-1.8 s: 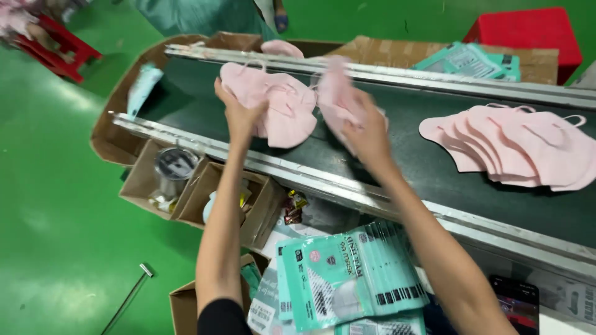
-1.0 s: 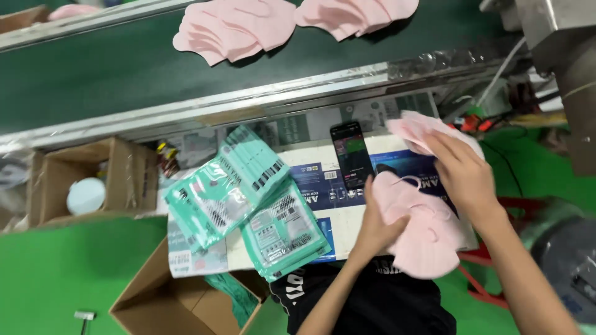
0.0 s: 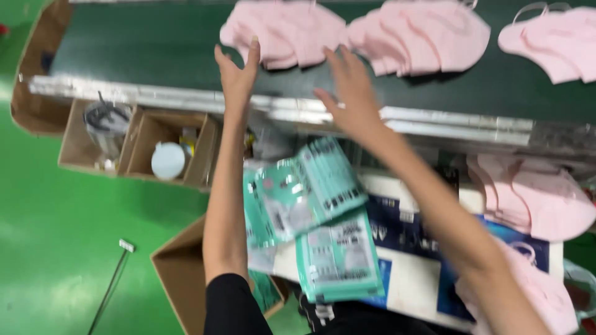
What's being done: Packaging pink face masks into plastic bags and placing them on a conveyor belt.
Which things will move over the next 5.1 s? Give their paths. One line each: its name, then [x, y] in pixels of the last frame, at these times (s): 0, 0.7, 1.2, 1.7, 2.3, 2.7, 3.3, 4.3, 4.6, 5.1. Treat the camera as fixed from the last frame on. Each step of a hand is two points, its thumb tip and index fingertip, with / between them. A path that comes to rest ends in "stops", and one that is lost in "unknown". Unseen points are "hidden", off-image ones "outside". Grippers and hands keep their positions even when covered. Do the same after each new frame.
stack of pink face masks: [284, 33] [391, 244] [414, 254] [492, 320] outside outside [430, 326] hidden hidden hidden
teal plastic mask bag: [340, 256] [340, 256] [340, 256] [345, 259] [367, 288] [391, 289] [404, 292] outside outside outside
left hand: [255, 48]/[220, 40] [384, 270]/[377, 208] [409, 299]/[409, 268] [346, 312]/[354, 294] outside/[394, 327] outside/[434, 326] outside outside outside outside
right hand: [317, 93]/[328, 52] [420, 260]/[422, 224] [424, 289]/[439, 263] outside/[513, 314] outside outside outside/[453, 318] outside outside outside

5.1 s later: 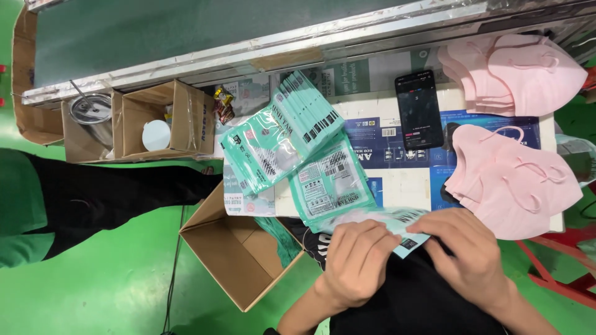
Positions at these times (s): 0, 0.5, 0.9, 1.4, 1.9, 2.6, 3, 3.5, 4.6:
stack of pink face masks: hidden hidden [380, 222] [270, 95] [207, 9] stops
teal plastic mask bag: [391, 228] [391, 225] [380, 215] [260, 91] [207, 5] stops
stack of pink face masks: hidden hidden hidden outside outside [391, 179] [397, 182] [482, 184] [447, 270]
teal plastic mask bag: [331, 184] [331, 184] [331, 184] [331, 184] [331, 184] [331, 184] [331, 184] [327, 189] [356, 198]
left hand: [386, 240]/[392, 233] [374, 243]/[377, 234] [341, 223]/[340, 215] [226, 96]/[183, 67] outside [386, 196]/[362, 150] [385, 207]/[394, 185] [350, 224]/[346, 209] [351, 235]/[362, 211]
right hand: [425, 239]/[419, 225] [430, 223]/[423, 214] [422, 216]/[413, 200] [381, 61]/[379, 29] outside [401, 199]/[405, 155] [403, 205]/[408, 178] [471, 194]/[487, 175] [460, 295]/[449, 259]

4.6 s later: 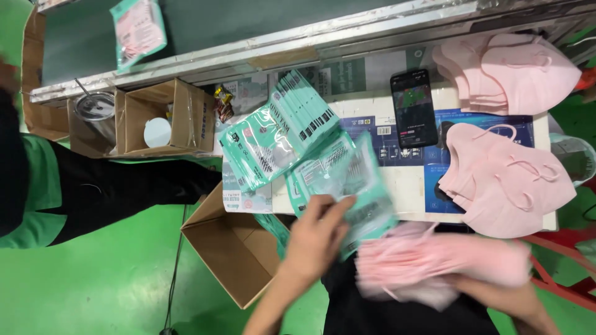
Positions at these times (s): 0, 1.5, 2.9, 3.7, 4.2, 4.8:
stack of pink face masks: [438, 263] [359, 193] hidden [344, 241] [311, 168] [156, 17]
teal plastic mask bag: [349, 191] [366, 195] [353, 251] [340, 233] [310, 161] [154, 15]
left hand: [343, 227]/[353, 202] [396, 235]/[394, 223] [370, 261]/[366, 257] [306, 237]/[301, 234] [280, 174]/[281, 173] [324, 170]/[328, 162]
right hand: [451, 289]/[440, 253] [396, 223]/[400, 207] [407, 252]/[402, 239] [394, 238]/[393, 227] [410, 192]/[418, 162] [470, 176]/[471, 164]

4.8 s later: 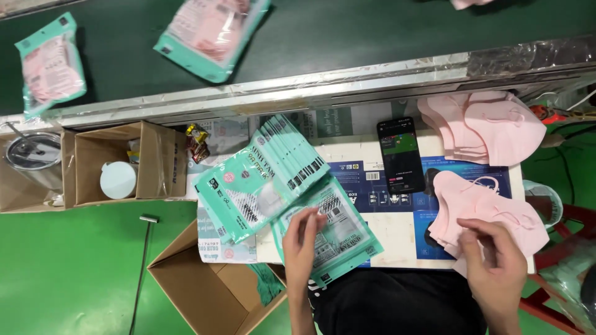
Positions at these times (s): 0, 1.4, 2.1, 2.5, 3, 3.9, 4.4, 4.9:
stack of pink face masks: [470, 4] [313, 204] [381, 241] [389, 230] [473, 235] outside [393, 329] [438, 328]
teal plastic mask bag: [335, 228] [335, 228] [335, 228] [335, 228] [328, 227] [333, 225] [348, 245] [343, 241]
left hand: [314, 221]/[317, 210] [312, 226]/[308, 206] [379, 255]/[355, 207] [380, 247]/[377, 214] [344, 272]/[343, 254] [341, 259]/[344, 247] [353, 281]/[359, 264] [341, 292]/[355, 262]
right hand: [468, 235]/[467, 221] [344, 269]/[332, 239] [379, 255]/[391, 209] [399, 250]/[400, 220] [473, 250]/[489, 227] outside/[386, 322] [411, 317]/[385, 291] [456, 332]/[441, 298]

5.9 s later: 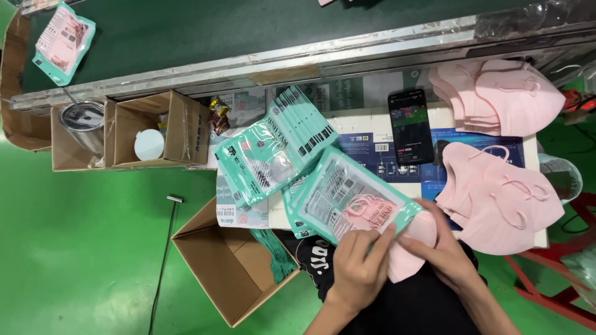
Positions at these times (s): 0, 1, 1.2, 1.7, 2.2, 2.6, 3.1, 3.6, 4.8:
stack of pink face masks: [396, 233] hidden hidden hidden [348, 202] outside [123, 74] stops
teal plastic mask bag: [354, 197] [398, 237] [396, 246] [370, 234] [347, 195] outside [105, 78] stops
stack of pink face masks: hidden outside outside outside outside outside outside [365, 192] [382, 236]
left hand: [387, 246]/[390, 225] [383, 257]/[385, 247] [385, 260]/[392, 250] [353, 246]/[353, 242] [318, 203]/[311, 196] [183, 48]/[113, 40] outside [360, 219]/[314, 160] [376, 257]/[370, 235]
right hand: [404, 240]/[409, 204] [409, 254]/[406, 236] [409, 255]/[407, 242] [402, 241]/[397, 229] [393, 185]/[389, 170] outside [344, 0]/outside [398, 195]/[388, 164] [401, 254]/[402, 219]

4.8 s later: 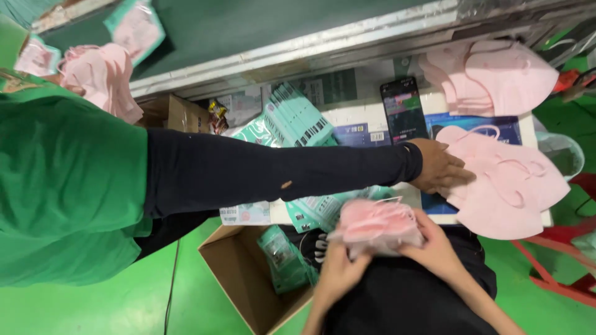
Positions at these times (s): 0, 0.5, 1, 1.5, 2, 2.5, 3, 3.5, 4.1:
stack of pink face masks: [377, 227] [506, 216] [414, 275] [367, 275] [397, 213] [366, 222] [346, 210] hidden hidden
teal plastic mask bag: [326, 207] [344, 186] [361, 193] [336, 234] [312, 217] [319, 200] [328, 194] [378, 243] [360, 235]
left hand: [371, 248]/[365, 227] [379, 231]/[374, 215] [374, 235]/[378, 217] [317, 253]/[321, 231] [329, 241]/[317, 221] [348, 233]/[343, 222] [348, 236]/[350, 225] [362, 250]/[362, 238] [343, 234]/[345, 226]
right hand: [399, 245]/[399, 211] [497, 228]/[515, 205] [433, 289]/[401, 258] [386, 266]/[358, 254] [401, 222]/[404, 202] [372, 230]/[373, 208] [364, 228]/[366, 207] [378, 235]/[385, 228] [378, 238]/[371, 226]

